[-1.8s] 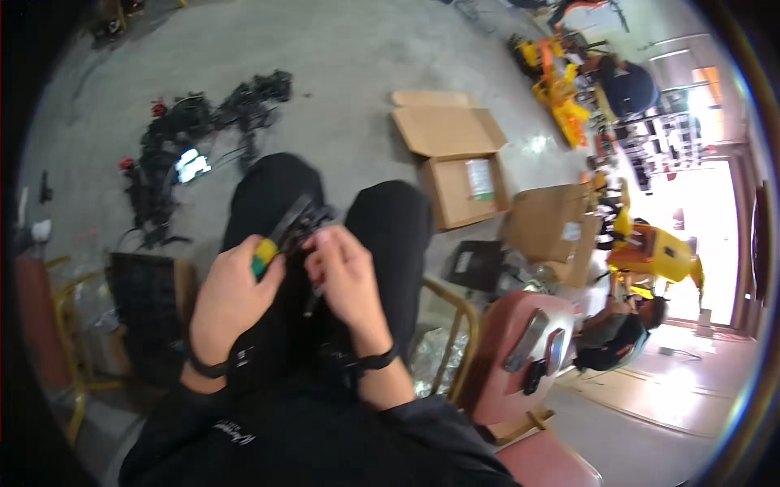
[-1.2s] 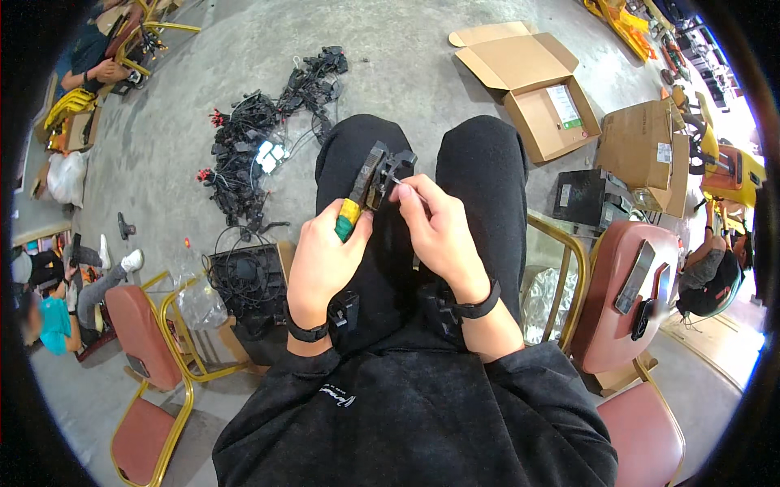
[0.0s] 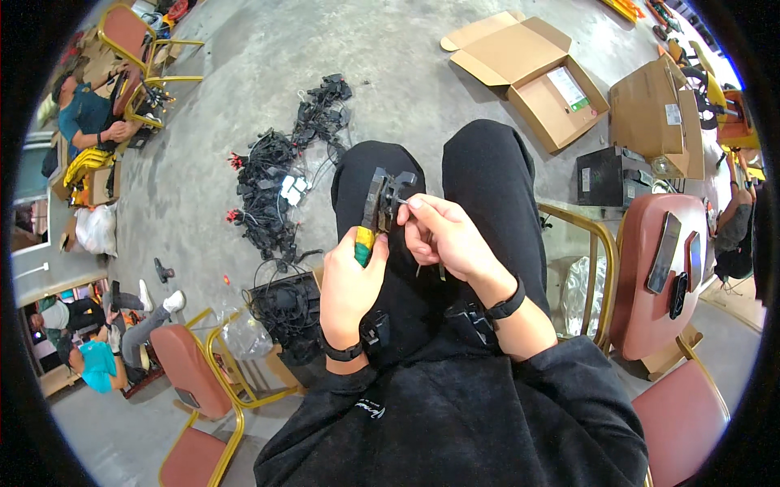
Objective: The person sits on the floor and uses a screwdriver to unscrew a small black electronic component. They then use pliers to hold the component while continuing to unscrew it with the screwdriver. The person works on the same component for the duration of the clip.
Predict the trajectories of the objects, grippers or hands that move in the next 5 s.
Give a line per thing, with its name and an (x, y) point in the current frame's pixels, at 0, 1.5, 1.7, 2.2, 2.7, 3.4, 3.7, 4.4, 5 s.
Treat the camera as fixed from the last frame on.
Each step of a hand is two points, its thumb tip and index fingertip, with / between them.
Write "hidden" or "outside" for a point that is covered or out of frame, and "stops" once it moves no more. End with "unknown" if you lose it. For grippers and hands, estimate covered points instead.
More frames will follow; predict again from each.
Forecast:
pliers with green and yellow handles: (366, 234) (369, 242) (365, 245) (365, 251) (363, 249) (357, 244) (362, 245) (358, 252) (352, 248)
small black component: (395, 192) (398, 200) (395, 202) (395, 207) (394, 205) (386, 201) (393, 200) (389, 206) (381, 202)
left hand: (380, 236)/(373, 244) (380, 246)/(370, 252) (378, 249)/(369, 253) (381, 254)/(369, 252) (378, 253)/(367, 251) (372, 247)/(366, 252) (376, 245)/(368, 251) (375, 252)/(366, 254) (369, 250)/(365, 255)
right hand: (412, 198)/(404, 222) (411, 206)/(406, 227) (412, 206)/(405, 231) (412, 206)/(411, 234) (413, 204)/(409, 233) (398, 220)/(401, 232) (403, 208)/(405, 237) (397, 220)/(396, 236) (394, 225)/(396, 223)

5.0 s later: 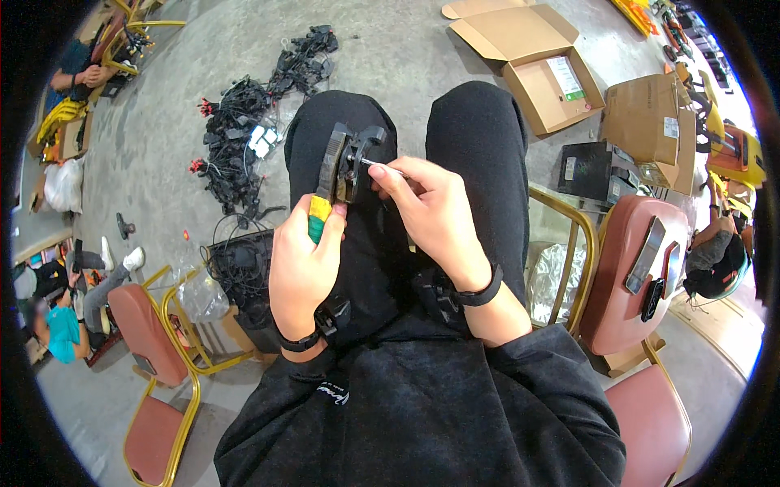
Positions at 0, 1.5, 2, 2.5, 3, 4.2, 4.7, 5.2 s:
left hand: (340, 208)/(334, 213) (341, 193)/(337, 203) (339, 194)/(333, 204) (337, 193)/(335, 202) (339, 192)/(335, 204) (340, 193)/(335, 202) (341, 194)/(334, 202) (342, 200)/(337, 210)
right hand: (371, 181)/(374, 179) (393, 163)/(383, 181) (390, 160)/(376, 180) (387, 168)/(382, 165) (387, 162)/(374, 178) (389, 163)/(385, 157) (396, 153)/(378, 177) (393, 159)/(376, 182)

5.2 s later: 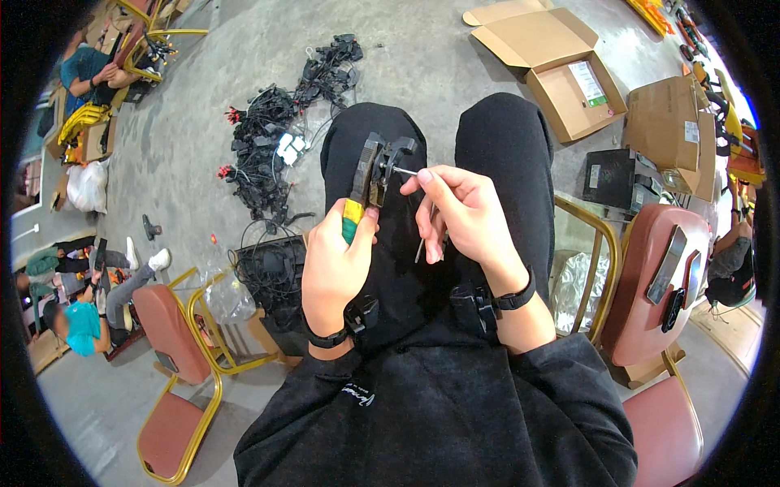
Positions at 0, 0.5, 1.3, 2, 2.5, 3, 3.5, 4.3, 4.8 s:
small black component: (389, 162) (387, 164) (378, 161) (382, 164) (384, 166) (376, 163) (378, 157) (381, 158) (374, 157)
right hand: (421, 171)/(405, 193) (419, 175)/(402, 194) (409, 184)/(403, 180) (414, 182)/(405, 191) (413, 180)/(398, 201) (408, 185)/(407, 172) (411, 175)/(400, 187) (412, 176)/(399, 183) (410, 179)/(409, 174)

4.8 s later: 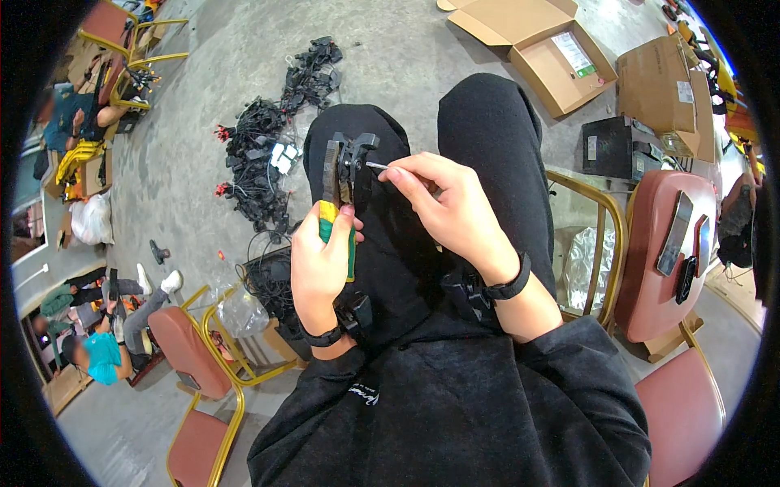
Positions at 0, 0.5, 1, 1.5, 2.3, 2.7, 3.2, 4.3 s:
pliers with green and yellow handles: (328, 208) (336, 208) (332, 207) (338, 208) (335, 216) (338, 219) (340, 220) (330, 219)
small black component: (355, 158) (363, 158) (359, 158) (365, 158) (364, 166) (367, 168) (368, 167) (356, 166)
right hand: (390, 177)/(389, 172) (390, 175)/(380, 192) (392, 173)/(393, 171) (394, 168)/(386, 192) (390, 180)/(393, 172) (392, 179)/(388, 199) (397, 172)/(386, 197) (387, 191)/(386, 178)

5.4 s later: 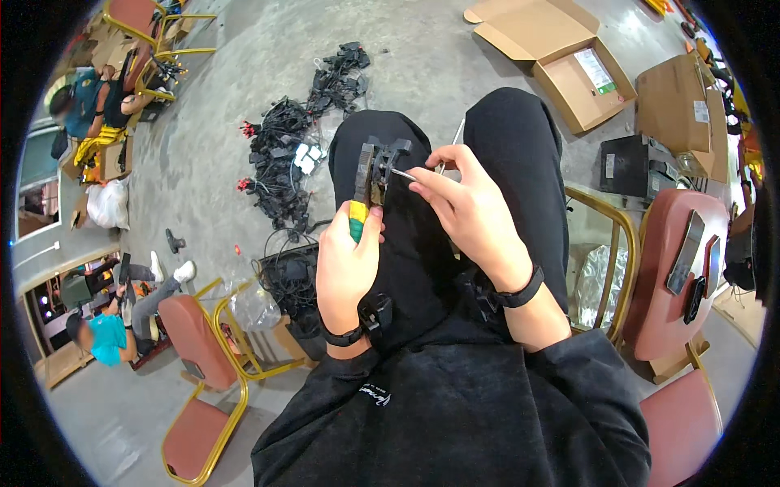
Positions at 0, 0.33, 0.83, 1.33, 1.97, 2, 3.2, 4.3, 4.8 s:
right hand: (415, 190)/(415, 172) (414, 194)/(413, 176) (412, 193)/(411, 178) (414, 191)/(415, 176) (415, 193)/(411, 188) (414, 195)/(410, 194) (420, 192)/(412, 174) (415, 191)/(414, 177) (424, 185)/(416, 166)

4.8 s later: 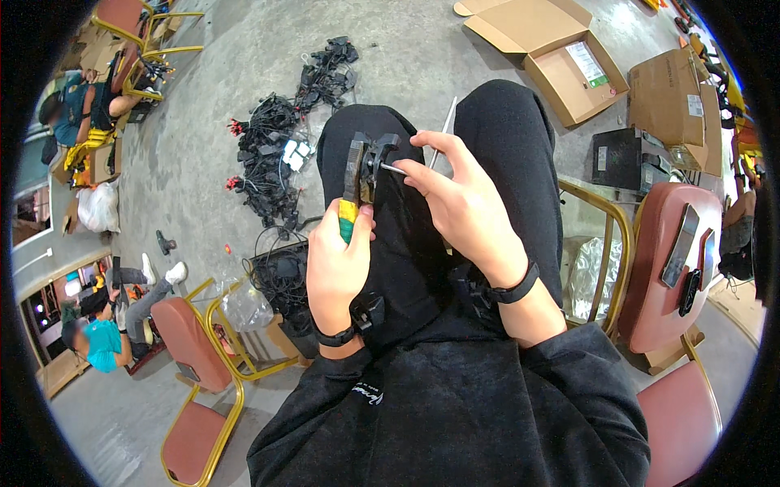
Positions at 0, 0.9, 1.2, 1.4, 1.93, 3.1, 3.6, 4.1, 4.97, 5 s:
right hand: (415, 181)/(407, 162) (407, 186)/(404, 168) (410, 180)/(405, 168) (412, 181)/(404, 185) (408, 185)/(406, 169) (409, 184)/(406, 168) (409, 185)/(401, 184) (408, 182)/(407, 170) stops

